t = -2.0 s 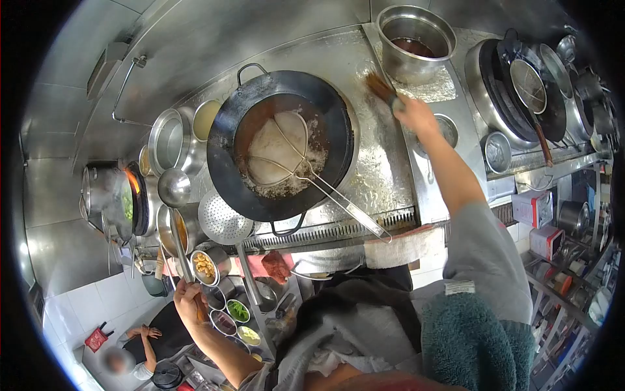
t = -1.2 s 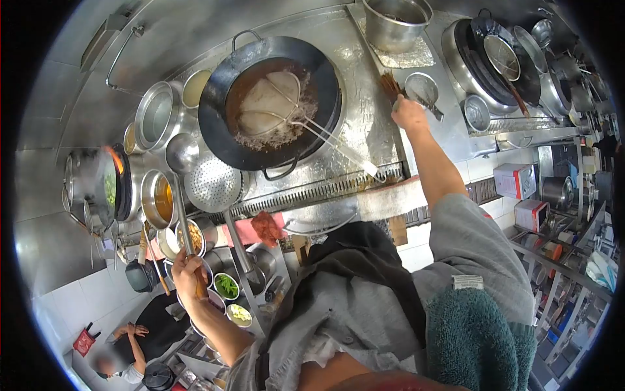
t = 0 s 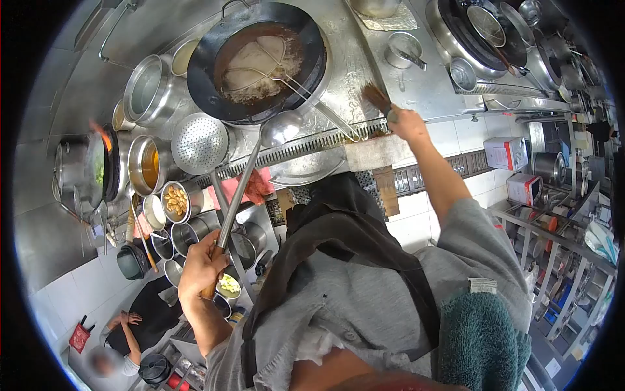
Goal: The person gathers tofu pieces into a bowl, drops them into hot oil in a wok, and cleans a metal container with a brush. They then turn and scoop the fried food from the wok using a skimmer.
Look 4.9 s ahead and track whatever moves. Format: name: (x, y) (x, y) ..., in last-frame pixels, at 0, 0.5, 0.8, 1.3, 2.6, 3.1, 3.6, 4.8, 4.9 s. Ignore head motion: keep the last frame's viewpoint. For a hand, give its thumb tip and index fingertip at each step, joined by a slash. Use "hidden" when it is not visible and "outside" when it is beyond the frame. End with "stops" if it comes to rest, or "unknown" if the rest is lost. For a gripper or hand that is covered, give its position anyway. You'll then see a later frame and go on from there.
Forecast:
bamboo wok brush: (380, 102) (383, 103) (358, 127) (339, 136) (387, 128) (390, 123) (361, 122) (334, 134) (339, 121)
steel ladle with wooden handle: (243, 184) (287, 138) (285, 161) (259, 176) (291, 127) (324, 109) (380, 73) (356, 72) (349, 73)
long-handled wire mesh skimmer: (289, 80) (297, 52) stops
left hand: (227, 261)/(226, 234) (260, 219)/(263, 189) (269, 215)/(272, 197) (252, 233)/(253, 215) (269, 133)/(266, 122) (333, 103)/(330, 90) (402, 78)/(396, 64) (375, 68)/(364, 57) (371, 68)/(360, 56)
right hand: (390, 128)/(391, 116) (393, 122)/(395, 106) (379, 142)/(373, 131) (369, 137)/(357, 133) (388, 150)/(386, 146) (408, 131)/(404, 119) (381, 125)/(380, 124) (349, 131)/(350, 130) (353, 124)/(353, 123)

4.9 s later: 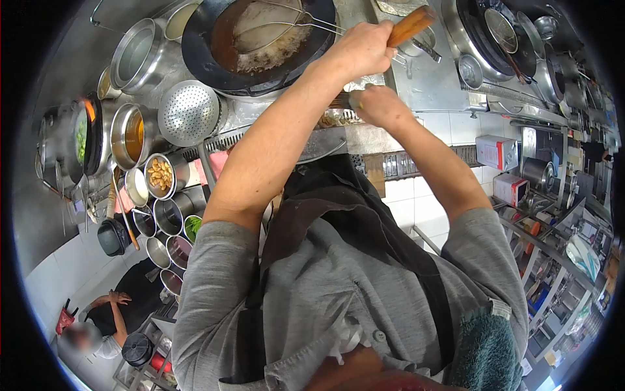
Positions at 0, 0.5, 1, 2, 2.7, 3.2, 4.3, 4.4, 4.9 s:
bamboo wok brush: (346, 101) (372, 101) (392, 106) (392, 106) hidden hidden hidden hidden hidden
steel ladle with wooden handle: (371, 54) (321, 76) (295, 158) (504, 207) (528, 250) (528, 274) (504, 300) (504, 301) (496, 317)
left hand: (396, 52)/(386, 38) (332, 63)/(317, 45) (255, 200)/(262, 197) (485, 228)/(481, 220) (528, 242)/(527, 240) (528, 267)/(527, 265) (513, 242)/(511, 240) (512, 247)/(510, 244) unknown
right hand: (362, 106)/(362, 105) (386, 110)/(389, 101) (415, 131)/(418, 133) (464, 225)/(463, 225) (493, 270)/(490, 270) (522, 271)/(517, 269) (503, 297)/(503, 295) (504, 298)/(503, 297) (496, 315)/(496, 313)

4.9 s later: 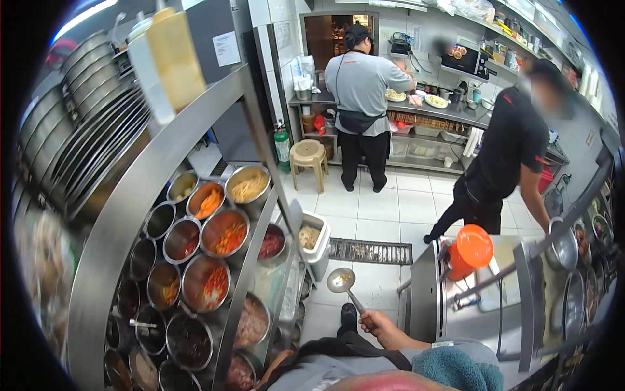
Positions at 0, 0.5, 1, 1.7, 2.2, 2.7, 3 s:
steel ladle with wooden handle: (353, 299) (372, 246) (372, 237) (368, 208) (371, 236) (354, 228) (341, 227)
right hand: (363, 315)/(362, 318) (378, 261)/(377, 265) (381, 252)/(381, 253) (383, 241)/(377, 239) (370, 250)/(372, 254) (370, 256)/(368, 255) (367, 258)/(363, 250)

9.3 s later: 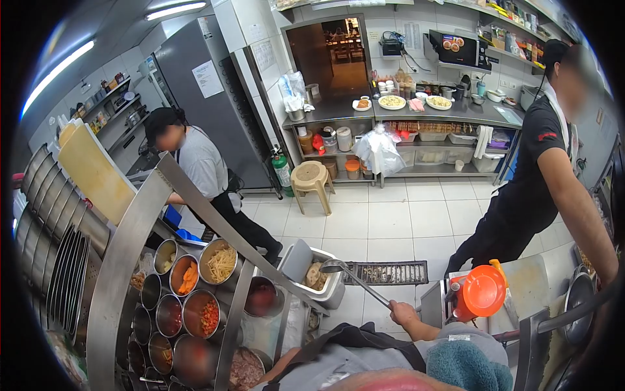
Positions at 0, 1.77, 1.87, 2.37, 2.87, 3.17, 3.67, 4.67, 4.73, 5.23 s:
steel ladle with wooden handle: (364, 285) (396, 229) (402, 210) (407, 225) (405, 223) (404, 222) (406, 244) (411, 328) (411, 337) outside
right hand: (392, 309)/(393, 307) (406, 268)/(406, 275) (412, 257)/(413, 260) (411, 241)/(414, 244) (418, 268)/(421, 271) (412, 240)/(415, 244) (414, 255)/(416, 257) (411, 348)/(412, 347) (409, 357)/(410, 355) outside

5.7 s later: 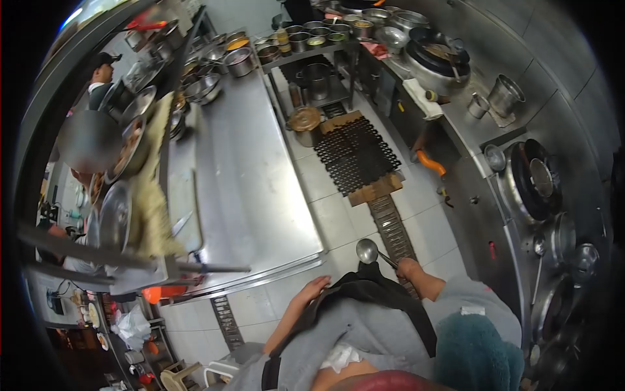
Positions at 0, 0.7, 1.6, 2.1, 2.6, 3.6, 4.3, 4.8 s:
steel ladle with wooden handle: (387, 259) (401, 129) (383, 37) (410, 11) (423, 13) (446, 16) (467, 71) (445, 90)
left hand: (328, 278)/(330, 277) (348, 165)/(343, 164) (322, 126)/(318, 132) (318, 94)/(318, 97) (320, 99)/(319, 101) (321, 88)/(320, 90) (317, 87)/(318, 89) (310, 96)/(312, 97)
right hand: (399, 272)/(401, 270) (410, 156)/(410, 154) (396, 49)/(394, 50) (408, 21)/(410, 22) (433, 21)/(434, 22) (446, 14)/(446, 15) (463, 80)/(465, 82) (438, 98)/(444, 95)

